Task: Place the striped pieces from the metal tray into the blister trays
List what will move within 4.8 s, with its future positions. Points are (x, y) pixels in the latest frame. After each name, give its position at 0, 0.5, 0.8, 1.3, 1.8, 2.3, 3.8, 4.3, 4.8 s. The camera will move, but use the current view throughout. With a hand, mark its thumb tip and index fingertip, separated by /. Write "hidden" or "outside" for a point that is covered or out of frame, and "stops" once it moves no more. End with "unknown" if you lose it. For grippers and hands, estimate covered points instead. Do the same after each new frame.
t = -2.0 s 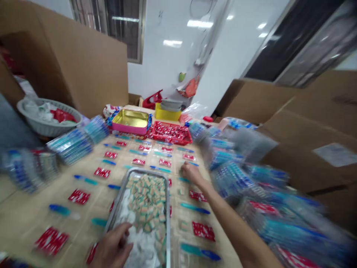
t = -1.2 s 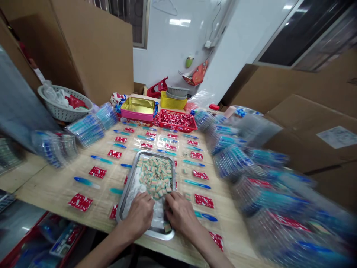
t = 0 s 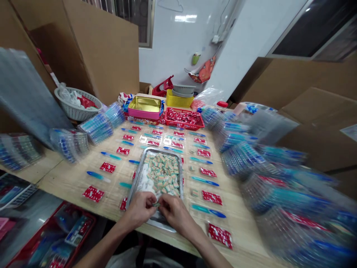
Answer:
right hand: (164, 209)/(161, 209) (161, 209)/(160, 208) (166, 208)/(163, 207) (174, 214)/(172, 217) (163, 209)/(157, 209) (164, 213)/(160, 209) (192, 132)/(194, 134) (191, 135)/(193, 136) (194, 137)/(192, 137)

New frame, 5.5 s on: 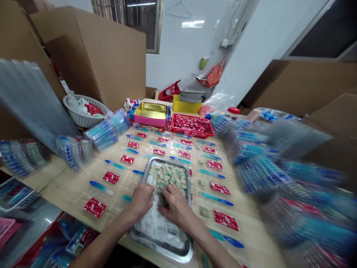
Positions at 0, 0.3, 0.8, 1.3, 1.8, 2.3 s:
handful of green-and-tan striped pieces: hidden hidden (159, 218) (155, 225) (157, 229) (161, 230)
left hand: (150, 193)/(154, 196) (150, 200)/(154, 203) (155, 225)/(160, 219) (151, 229)/(158, 229) (153, 233)/(159, 233) (154, 234)/(163, 225)
right hand: (162, 207)/(162, 200) (165, 209)/(160, 209) (164, 223)/(162, 221) (170, 215)/(163, 219) (168, 222)/(165, 227) (166, 239)/(162, 232)

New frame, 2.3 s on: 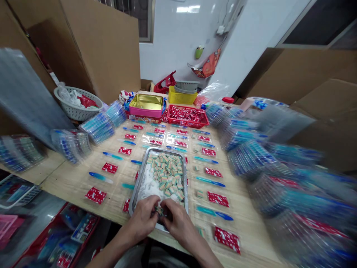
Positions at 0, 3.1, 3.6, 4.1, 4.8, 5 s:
right hand: (164, 217)/(161, 212) (172, 128)/(174, 129) (173, 126)/(174, 127) (172, 128)/(172, 128) (173, 187)/(162, 182) (174, 189)/(164, 187)

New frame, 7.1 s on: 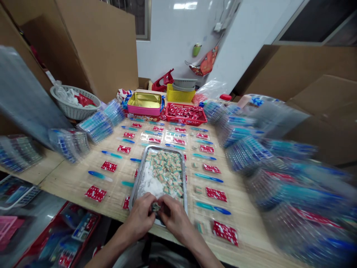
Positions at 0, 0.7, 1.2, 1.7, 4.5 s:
left hand: (150, 213)/(157, 209) (155, 209)/(156, 206) (150, 211)/(157, 203) (151, 214)/(157, 199) (140, 175)/(145, 177)
right hand: (164, 213)/(158, 210) (162, 212)/(157, 208) (161, 212)/(155, 207) (162, 212)/(156, 211) (150, 127)/(150, 126)

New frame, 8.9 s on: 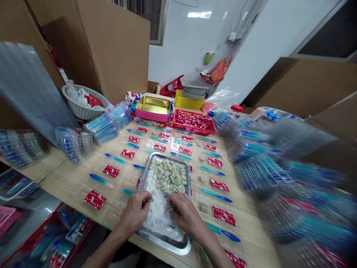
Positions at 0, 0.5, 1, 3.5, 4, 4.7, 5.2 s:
handful of green-and-tan striped pieces: (170, 207) (162, 221) (163, 224) hidden hidden hidden hidden
left hand: (146, 203)/(151, 205) (156, 231)/(162, 216) (156, 234)/(163, 223) unknown
right hand: (179, 213)/(169, 208) (175, 230)/(163, 220) (172, 237)/(163, 222) (148, 143)/(150, 144) (147, 143)/(149, 143) (167, 192)/(164, 186) (170, 186)/(167, 188)

